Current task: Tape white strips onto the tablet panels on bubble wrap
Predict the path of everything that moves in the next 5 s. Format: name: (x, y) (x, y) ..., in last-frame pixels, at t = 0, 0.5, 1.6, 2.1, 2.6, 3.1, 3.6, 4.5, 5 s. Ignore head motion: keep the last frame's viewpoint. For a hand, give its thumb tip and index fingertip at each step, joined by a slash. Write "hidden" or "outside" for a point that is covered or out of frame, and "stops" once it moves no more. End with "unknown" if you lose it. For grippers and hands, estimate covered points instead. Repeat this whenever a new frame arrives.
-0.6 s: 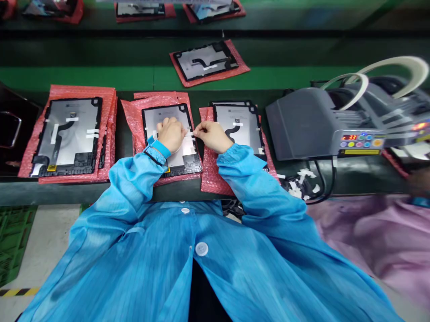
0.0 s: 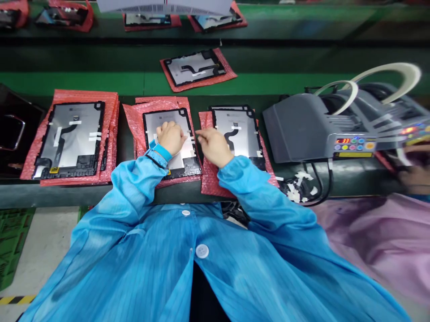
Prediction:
tablet panel on pink bubble wrap: (171, 144) (170, 143) (131, 124) (83, 137) (70, 132) stops
tablet panel on pink bubble wrap: (195, 68) (195, 68) (195, 68) (151, 64) (147, 63) (170, 114) (164, 136) stops
white tape strip: (191, 137) (92, 127) stops
white tape strip: hidden hidden hidden hidden hidden hidden hidden (175, 119) (164, 123)
left hand: (184, 137)/(181, 138) (140, 140)/(135, 140) (82, 120)/(86, 122) (44, 127)/(47, 133) (148, 137)/(146, 132) (152, 116)/(149, 116) (142, 135)/(141, 135) (160, 131)/(167, 129) (161, 131)/(169, 129)
right hand: (195, 139)/(190, 138) (187, 145)/(187, 141) (155, 107)/(157, 106) (167, 72)/(170, 73) (165, 57)/(167, 57) (168, 137)/(176, 130) (233, 174)/(233, 174) (182, 118)/(181, 122) (168, 120)/(167, 123)

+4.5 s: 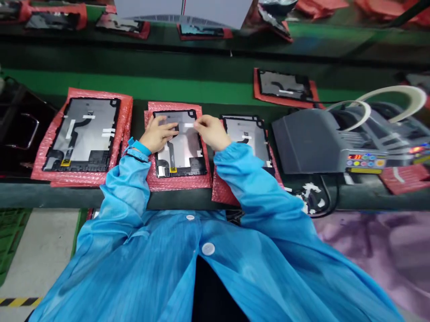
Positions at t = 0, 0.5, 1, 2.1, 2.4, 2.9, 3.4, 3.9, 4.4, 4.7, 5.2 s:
white tape strip: (189, 125) (175, 128) hidden hidden hidden hidden (175, 129) stops
white tape strip: hidden hidden hidden (375, 179) (380, 179) (250, 135) (218, 126) (209, 126) (210, 128) (202, 135) (201, 133)
white tape strip: hidden hidden hidden hidden (351, 173) (232, 155) (206, 143) (200, 142) stops
left hand: (171, 136)/(178, 134) (172, 136)/(180, 135) (172, 136)/(179, 134) (190, 134)/(187, 127) (202, 141)/(202, 137) (232, 153)/(222, 153) (200, 140)/(196, 145) (195, 140)/(190, 145) (193, 140)/(189, 139) (197, 131)/(193, 135) (193, 131)/(191, 136)
right hand: (195, 125)/(194, 129) (180, 126)/(179, 129) unknown

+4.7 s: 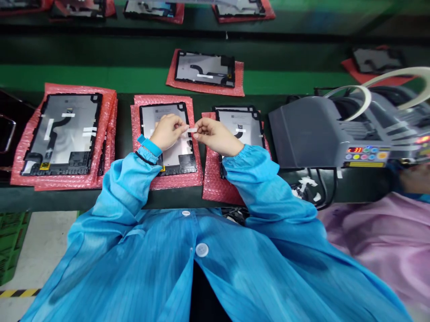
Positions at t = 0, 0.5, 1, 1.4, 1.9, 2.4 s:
left hand: (186, 126)/(182, 131) (182, 126)/(179, 132) (180, 129)/(179, 134) (180, 132)/(178, 136) (181, 132)/(179, 134) (134, 145)/(133, 144)
right hand: (189, 137)/(196, 131) (190, 130)/(195, 130) (190, 130)/(191, 134) (190, 134)/(189, 137) (194, 143)/(185, 136) (193, 129)/(188, 130)

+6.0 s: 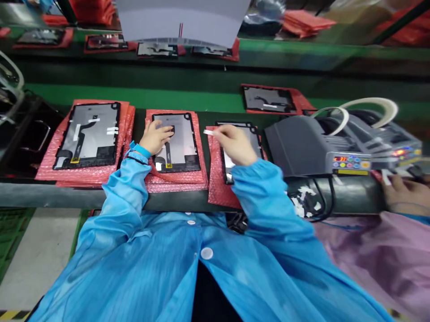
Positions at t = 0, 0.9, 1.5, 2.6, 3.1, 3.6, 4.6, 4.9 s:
tablet panel on pink bubble wrap: (269, 99) (269, 99) (269, 99) hidden (234, 93) (178, 144) stops
white tape strip: hidden hidden (337, 177) hidden (305, 76) (251, 137) (176, 130) (175, 130)
left hand: (168, 137)/(174, 135) (171, 138)/(176, 136) (192, 149)/(194, 139) (234, 103)/(232, 111) unknown

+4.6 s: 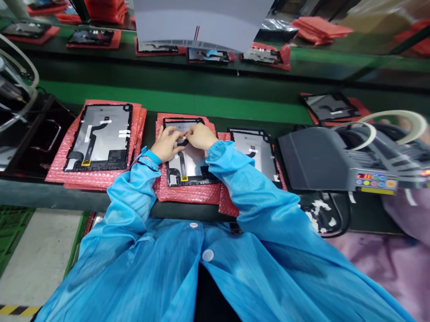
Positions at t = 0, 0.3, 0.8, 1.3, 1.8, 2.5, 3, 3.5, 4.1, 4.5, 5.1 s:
white tape strip: hidden hidden hidden (356, 191) (360, 193) (399, 201) (254, 141) (229, 136) (220, 135) (217, 139) (210, 145)
white tape strip: hidden hidden hidden hidden hidden (358, 190) (236, 162) (216, 154) (210, 151) stops
left hand: (182, 149)/(186, 137) (183, 149)/(188, 139) (184, 148)/(189, 140) (187, 141)/(188, 139) (192, 138)/(186, 134) (212, 151)/(211, 145) (236, 161)/(227, 160) (211, 152)/(206, 156) (205, 149)/(202, 154) (205, 151)/(201, 153) (206, 142)/(202, 147)
right hand: (188, 135)/(186, 137) (189, 135)/(188, 137) (238, 147)/(240, 157) (355, 189)/(348, 198) (365, 195)/(365, 202) (365, 195)/(393, 209) (234, 162)/(251, 146) (216, 152)/(232, 141) (211, 150)/(222, 139) (208, 152)/(220, 140) (212, 144)/(215, 146)

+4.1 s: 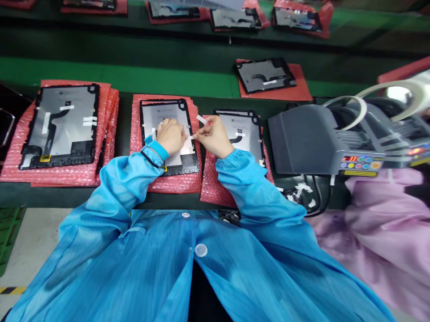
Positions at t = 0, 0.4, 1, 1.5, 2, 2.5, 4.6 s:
tablet panel on pink bubble wrap: (169, 139) (169, 139) (169, 139) (169, 139) (169, 139) (168, 140) (48, 128)
tablet panel on pink bubble wrap: (266, 75) (266, 75) (266, 75) (266, 75) (266, 75) (266, 75) (177, 58)
white tape strip: (202, 119) (199, 123) (190, 131) (189, 133) (189, 134) stops
left hand: (186, 136)/(183, 140) (186, 138)/(182, 140) (186, 127)/(182, 133) (185, 129)/(181, 134) (184, 132)/(181, 135) (136, 134)/(134, 134) (168, 132)/(164, 130)
right hand: (192, 136)/(203, 123) (189, 138)/(202, 124) (192, 130)/(195, 131) (192, 132)/(194, 135) (197, 133)/(193, 134) (197, 131)/(195, 135) (194, 51)/(196, 49)

